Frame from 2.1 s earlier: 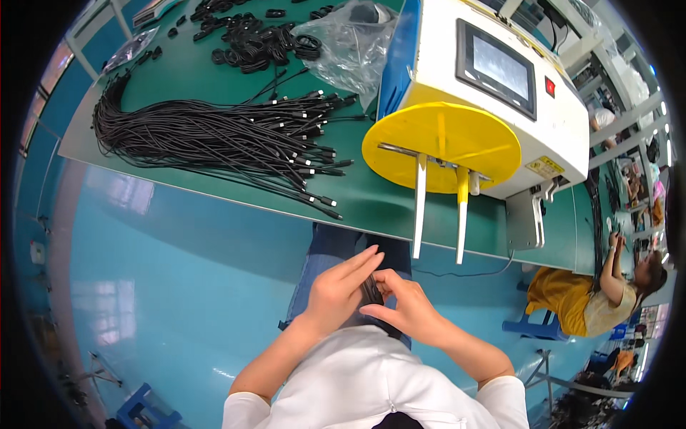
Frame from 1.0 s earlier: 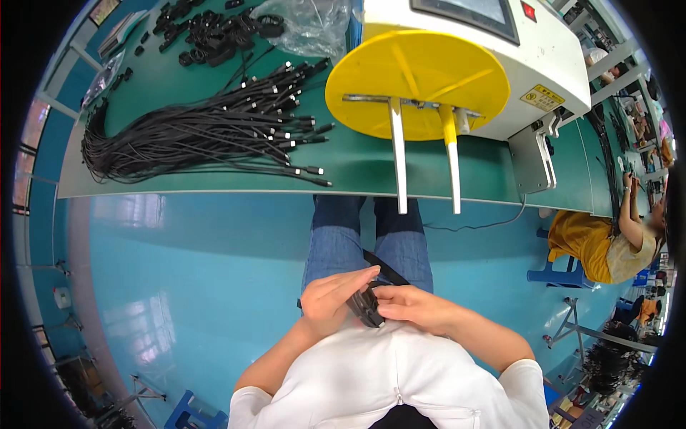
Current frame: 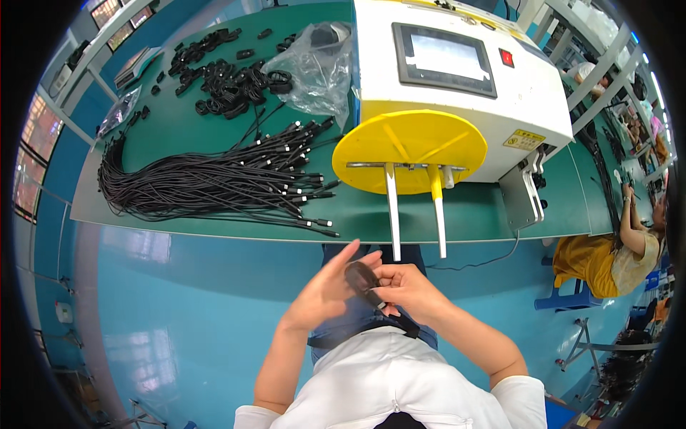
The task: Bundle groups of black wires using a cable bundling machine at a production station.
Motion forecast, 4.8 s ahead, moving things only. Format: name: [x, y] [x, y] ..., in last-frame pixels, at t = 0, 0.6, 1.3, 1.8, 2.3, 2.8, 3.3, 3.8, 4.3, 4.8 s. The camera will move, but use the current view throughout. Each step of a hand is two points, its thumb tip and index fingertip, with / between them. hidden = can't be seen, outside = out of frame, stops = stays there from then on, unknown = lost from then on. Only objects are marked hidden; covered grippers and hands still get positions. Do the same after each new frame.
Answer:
coiled black cable: [364, 283] [334, 269] [343, 257] [349, 259] [351, 248] [340, 246] [338, 256] [343, 242] [343, 246] [349, 241]
left hand: [361, 298]/[364, 248] [327, 267]/[330, 249] [336, 241]/[340, 229] [342, 238]/[347, 232] [327, 236]/[331, 213] [333, 245]/[326, 219] [328, 242]/[329, 217] [328, 232]/[334, 218] [347, 255]/[343, 256] [342, 246]/[343, 249]
right hand: [370, 292]/[360, 285] [380, 269]/[370, 254] [357, 279]/[359, 262] [362, 270]/[360, 259] [365, 247]/[345, 246] [358, 258]/[355, 245] [348, 275]/[352, 268] [357, 263]/[352, 257] [356, 262]/[354, 260] [359, 262]/[358, 264]

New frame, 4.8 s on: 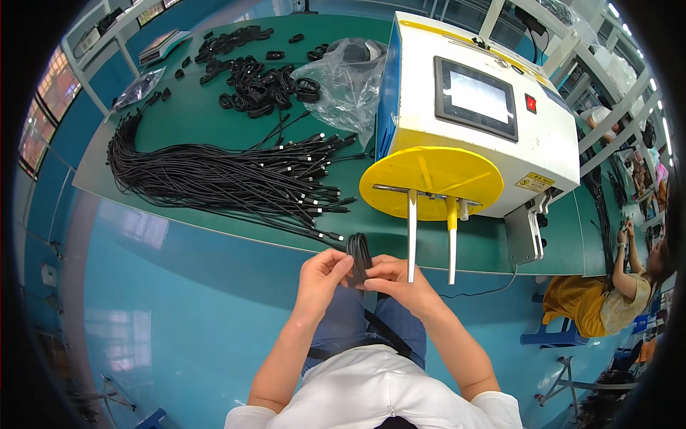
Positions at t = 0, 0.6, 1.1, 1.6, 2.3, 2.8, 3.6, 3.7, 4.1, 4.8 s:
coiled black cable: [358, 258] [364, 250] [372, 252] [367, 267] [335, 295] [342, 284] [328, 283] stops
left hand: [351, 263]/[352, 266] [364, 270]/[363, 269] [368, 273]/[365, 267] [361, 281]/[355, 274] [326, 308]/[321, 302] [344, 307]/[335, 302] [308, 301]/[322, 295] [308, 302]/[321, 296] [311, 282]/[323, 286] [334, 290]/[334, 281]
right hand: [365, 279]/[363, 281] [370, 275]/[374, 269] [369, 281]/[372, 276] [368, 290]/[370, 281] [336, 298]/[344, 306] [346, 278]/[349, 292] [344, 276]/[334, 255] [344, 277]/[334, 257] [345, 291]/[337, 277] [347, 300]/[351, 291]

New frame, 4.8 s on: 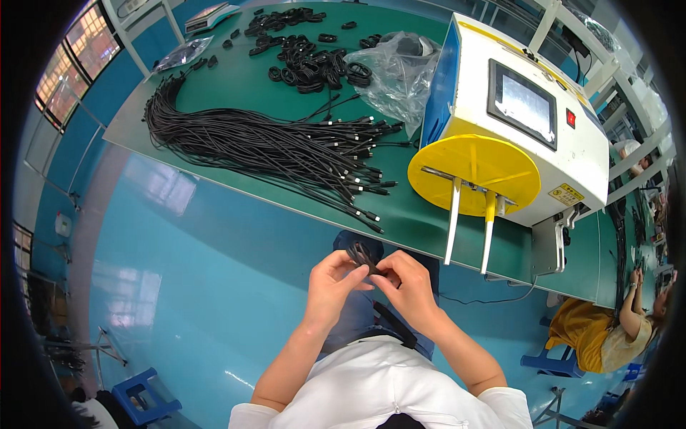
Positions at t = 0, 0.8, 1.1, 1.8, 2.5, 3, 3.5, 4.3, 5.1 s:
coiled black cable: [363, 261] [363, 263] [364, 259] [359, 259] [361, 260] [362, 273] [368, 282] [397, 270] [357, 241]
left hand: [365, 267]/[366, 257] [355, 257]/[360, 258] [354, 252]/[357, 256] [353, 254]/[353, 258] [361, 267]/[358, 257] [359, 267]/[365, 266] [370, 286]/[370, 282] [389, 245]/[393, 249] [349, 228]/[357, 216]
right hand: [375, 279]/[381, 271] [370, 281]/[375, 270] [374, 277]/[378, 270] [375, 271]/[376, 266] [373, 286]/[377, 272] [379, 301]/[382, 288] [381, 307]/[379, 283] [402, 287]/[392, 264] [392, 250]/[382, 237]

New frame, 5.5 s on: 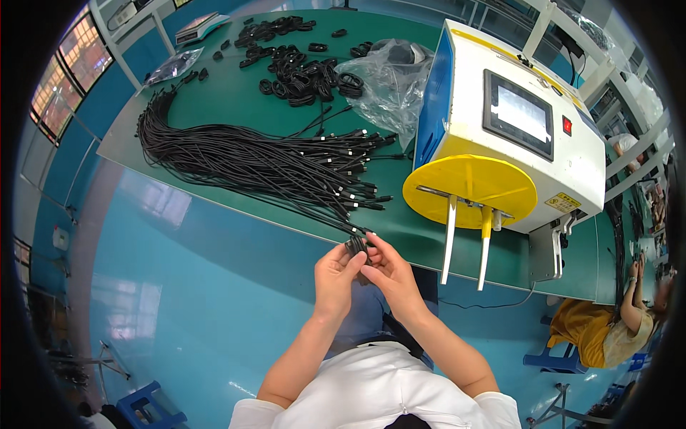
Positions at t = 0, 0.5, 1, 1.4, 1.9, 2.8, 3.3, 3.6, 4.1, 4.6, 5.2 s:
coiled black cable: [358, 253] [359, 255] [360, 252] [369, 251] [355, 242] [367, 113] stops
black cable: hidden hidden hidden hidden hidden hidden hidden [343, 141] [286, 119] [200, 129] [268, 130]
left hand: [361, 252]/[362, 240] [343, 241]/[367, 237] [357, 259]/[354, 231] [358, 269]/[349, 235] [346, 257]/[352, 251] [355, 117]/[349, 116] [332, 141]/[331, 138] [344, 144]/[342, 140] [291, 119]/[293, 114] [199, 130]/[202, 125] [259, 134]/[261, 133]
right hand: [365, 265]/[369, 234] [370, 269]/[369, 236] [377, 262]/[373, 235] [378, 257]/[380, 225] [383, 256]/[390, 220] [407, 252]/[408, 231] [408, 250]/[408, 229] [408, 248]/[408, 229] [408, 247]/[406, 229] [410, 245]/[409, 229] [413, 244]/[412, 229]

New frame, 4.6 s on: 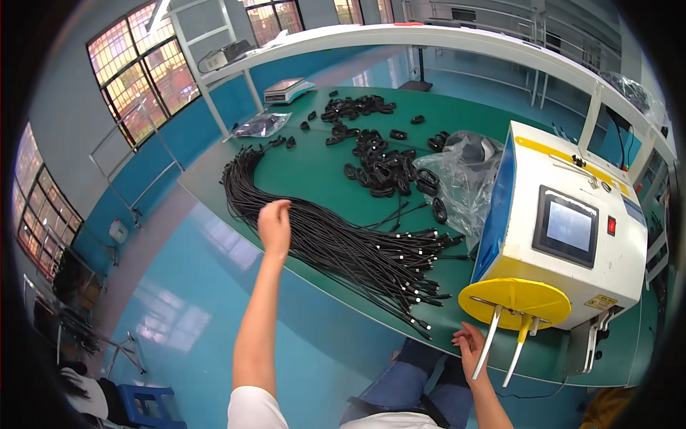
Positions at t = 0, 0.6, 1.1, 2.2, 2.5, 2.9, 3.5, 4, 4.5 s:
black cable: [287, 206] [348, 213] [389, 197] [498, 307] [499, 302] [498, 303] [485, 302] [477, 297] [474, 297]
left hand: [286, 207]/[289, 202] [339, 216]/[340, 214] [378, 209]/[383, 193] [493, 318]/[493, 310] [489, 303]/[486, 296] [482, 302]/[481, 297] [457, 301]/[459, 297] [448, 297]/[449, 293] [440, 293]/[441, 290]
right hand: [459, 338]/[461, 323] [462, 337]/[464, 324] [461, 339]/[463, 327] [519, 321]/[512, 320] [528, 331]/[535, 334] [519, 326]/[524, 326] [526, 326]/[526, 320] [517, 330]/[522, 322] [517, 327]/[522, 322]

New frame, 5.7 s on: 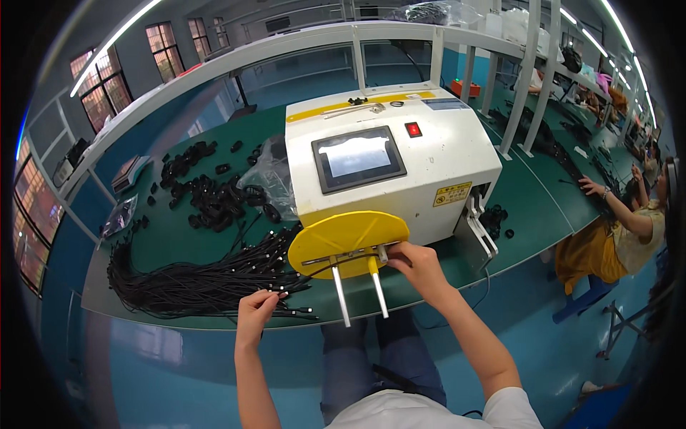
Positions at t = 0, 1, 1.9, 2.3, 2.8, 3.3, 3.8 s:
black cable: [305, 279] [346, 276] [360, 281] [358, 288] [360, 288] [365, 286] [371, 282]
left hand: [278, 296]/[284, 296] [292, 301]/[296, 291] [349, 306]/[354, 294] [343, 311]/[342, 302] [341, 316]/[343, 309] [342, 333]/[293, 277] [356, 294]/[352, 261]
right hand: [391, 261]/[392, 251] [418, 278]/[415, 272] [404, 290]/[401, 285] [385, 301]/[382, 293] [384, 296]/[380, 293] [394, 294]/[379, 289] [388, 293]/[379, 288]

